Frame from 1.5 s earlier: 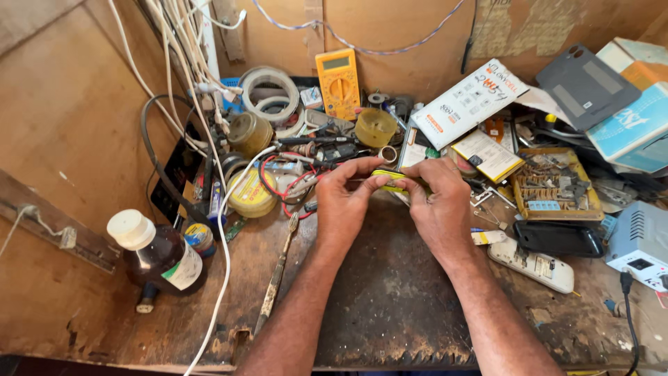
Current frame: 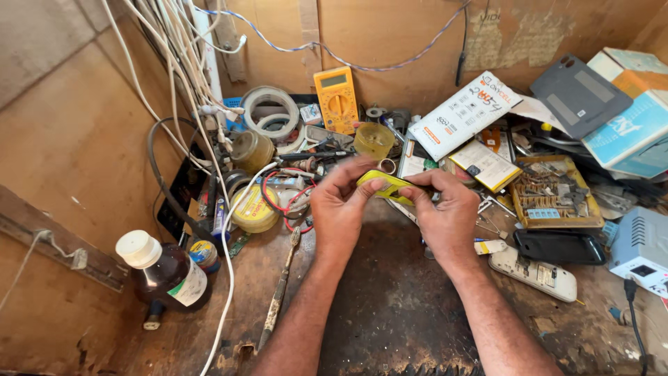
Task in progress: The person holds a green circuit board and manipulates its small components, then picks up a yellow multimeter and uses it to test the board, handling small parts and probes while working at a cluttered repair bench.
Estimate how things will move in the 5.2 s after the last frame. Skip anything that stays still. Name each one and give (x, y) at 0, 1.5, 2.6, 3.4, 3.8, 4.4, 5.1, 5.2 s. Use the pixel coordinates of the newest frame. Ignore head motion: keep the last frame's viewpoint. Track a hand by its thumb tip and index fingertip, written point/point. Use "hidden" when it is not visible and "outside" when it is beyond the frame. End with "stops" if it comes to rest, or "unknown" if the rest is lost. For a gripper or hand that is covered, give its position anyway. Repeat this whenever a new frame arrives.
yellow-green mobile phone: (392, 187) (393, 189) (389, 205) (387, 196) (389, 186) (376, 193) (371, 199) (372, 199)
left hand: (376, 182)/(371, 165) (388, 186)/(386, 170) (379, 197)/(389, 187) (371, 194)/(370, 181) (370, 179)/(370, 168) (381, 187)/(383, 179) (348, 167)/(346, 158) (352, 167)/(349, 156)
right hand: (405, 188)/(411, 181) (400, 186)/(402, 181) (400, 197)/(403, 192) (411, 195)/(411, 185) (414, 184)/(417, 178) (387, 193)/(392, 186) (397, 191)/(391, 190) (393, 191)/(389, 190)

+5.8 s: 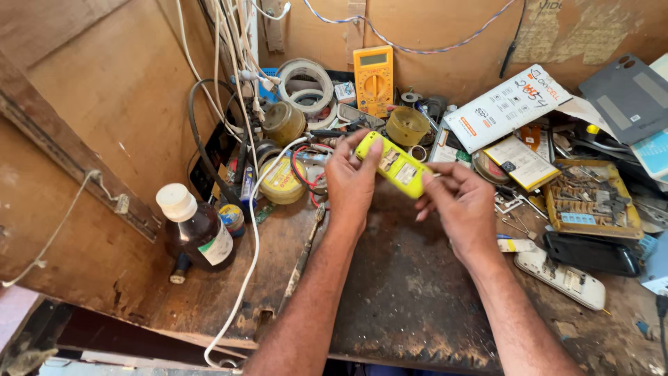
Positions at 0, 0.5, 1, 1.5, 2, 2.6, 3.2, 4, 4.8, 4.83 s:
yellow-green mobile phone: (395, 165) (401, 182) (395, 189) stops
phone battery stacked on black back cover: hidden outside outside outside (64, 209) (32, 213) outside (372, 211) (371, 219) (371, 219)
left hand: (376, 141)/(371, 130) (365, 142)/(365, 143) (401, 152)/(393, 136) (7, 353)/(6, 322) (90, 219)/(50, 190) (47, 231)/(38, 215) outside (374, 224)/(374, 206) (352, 130)/(355, 120) (350, 129)/(353, 118)
right hand: (428, 177)/(423, 167) (432, 177)/(430, 178) (427, 175)/(431, 169) (440, 155)/(440, 166) (439, 157)/(441, 161) (429, 162)/(433, 162) (429, 163)/(433, 165) (417, 174)/(421, 170) (378, 205)/(378, 194) (377, 207)/(376, 195)

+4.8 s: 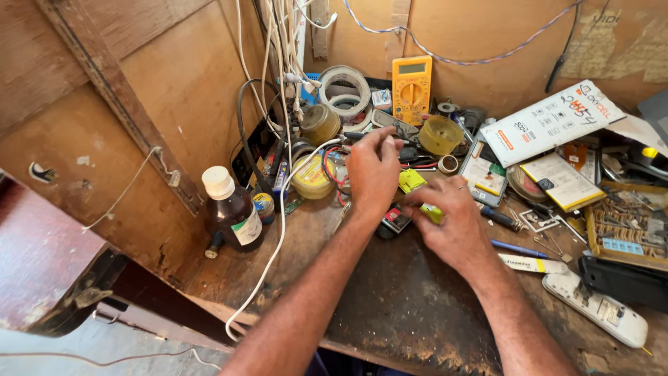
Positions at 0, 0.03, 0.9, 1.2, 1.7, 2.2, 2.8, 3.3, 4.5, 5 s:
yellow-green mobile phone: (420, 194) (420, 194) (420, 194) (420, 194) (420, 194) (429, 198) (432, 199) (432, 193) (423, 176) (415, 168)
red and white SIM card: (392, 215) (392, 215) (398, 215) (419, 206) (450, 193) (450, 194) (456, 193) (455, 192) (465, 179) (460, 175)
left hand: (387, 137)/(391, 127) (385, 136)/(389, 125) (365, 130)/(368, 118) (367, 133)/(372, 123) (402, 183)/(399, 175) (414, 180)/(403, 167) (415, 182)/(405, 165) (419, 167)/(402, 158) (463, 176)/(451, 163) (455, 169)/(437, 155)
right hand: (406, 213)/(406, 202) (405, 214)/(405, 202) (390, 225)/(387, 206) (400, 211)/(402, 202) (454, 196)/(461, 194) (450, 197)/(457, 195) (456, 195)/(464, 196) (455, 193)/(463, 196) (476, 180)/(469, 182) (469, 177)/(463, 174)

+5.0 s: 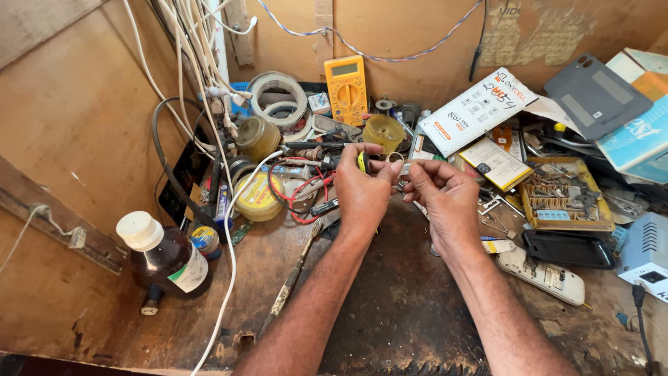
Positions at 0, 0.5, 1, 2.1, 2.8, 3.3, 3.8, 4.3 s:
yellow-green mobile phone: (363, 172) (367, 173) (371, 182) (357, 196) (389, 184) (382, 183) (384, 184) (387, 186)
red and white SIM card: (406, 168) (407, 169) (408, 162) (390, 179) (425, 161) (406, 172) (387, 182) (392, 189)
left hand: (400, 162)/(381, 151) (402, 163)/(384, 152) (401, 152)/(397, 163) (387, 167)/(383, 164) (373, 142)/(384, 149) (360, 155)/(376, 146) (364, 154)/(380, 145) (367, 155)/(387, 146)
right hand: (414, 169)/(409, 167) (418, 165)/(411, 171) (416, 167)/(411, 157) (399, 182)/(399, 175) (432, 161)/(433, 157) (399, 188)/(397, 178) (404, 194)/(390, 183) (398, 194)/(396, 183)

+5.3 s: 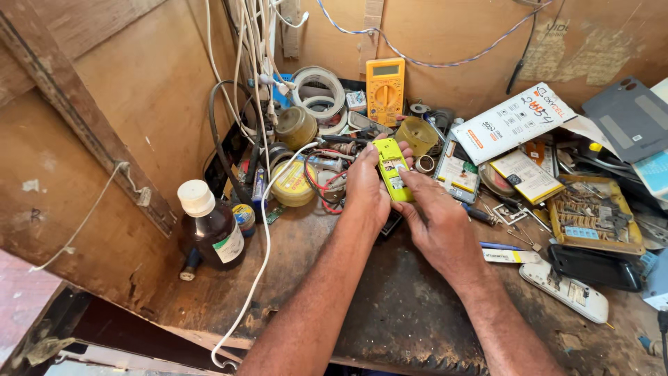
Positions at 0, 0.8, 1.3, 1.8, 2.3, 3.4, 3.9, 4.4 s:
yellow-green mobile phone: (395, 170) (391, 170) (371, 152) (375, 155) (393, 183) (397, 195) (400, 193) (379, 181)
tiny red SIM card: hidden hidden (379, 218) (387, 214) (432, 181) (430, 181) (430, 230) (430, 230)
red SIM adapter frame: hidden hidden (380, 218) (389, 214) (432, 181) (431, 181) (435, 184) (442, 184)
left hand: (370, 146)/(385, 133) (373, 140)/(389, 131) (341, 126)/(358, 112) (344, 129)/(362, 118) (380, 139)/(395, 151) (422, 178)/(415, 174) (427, 179)/(412, 169) (401, 161)/(371, 147)
right hand: (398, 205)/(404, 169) (391, 206)/(404, 162) (385, 214)/(398, 206) (380, 223)/(396, 214) (439, 181)/(438, 177) (435, 185)/(437, 180) (446, 180)/(438, 188) (446, 181)/(449, 183)

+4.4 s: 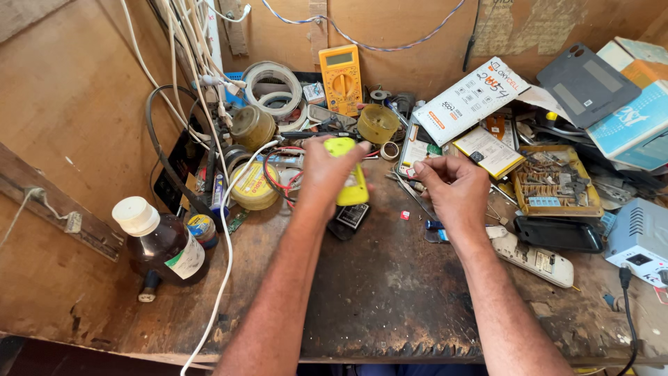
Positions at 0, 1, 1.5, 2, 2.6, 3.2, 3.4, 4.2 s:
yellow-green mobile phone: (348, 172) (323, 190) stops
tiny red SIM card: (405, 215) (405, 215) (396, 188) (387, 163) (392, 153) (397, 160) (391, 159) (389, 158)
left hand: (369, 150)/(340, 139) (388, 191)/(391, 187) (400, 198)/(393, 191) (387, 161)/(386, 164) (388, 154)/(389, 156) stops

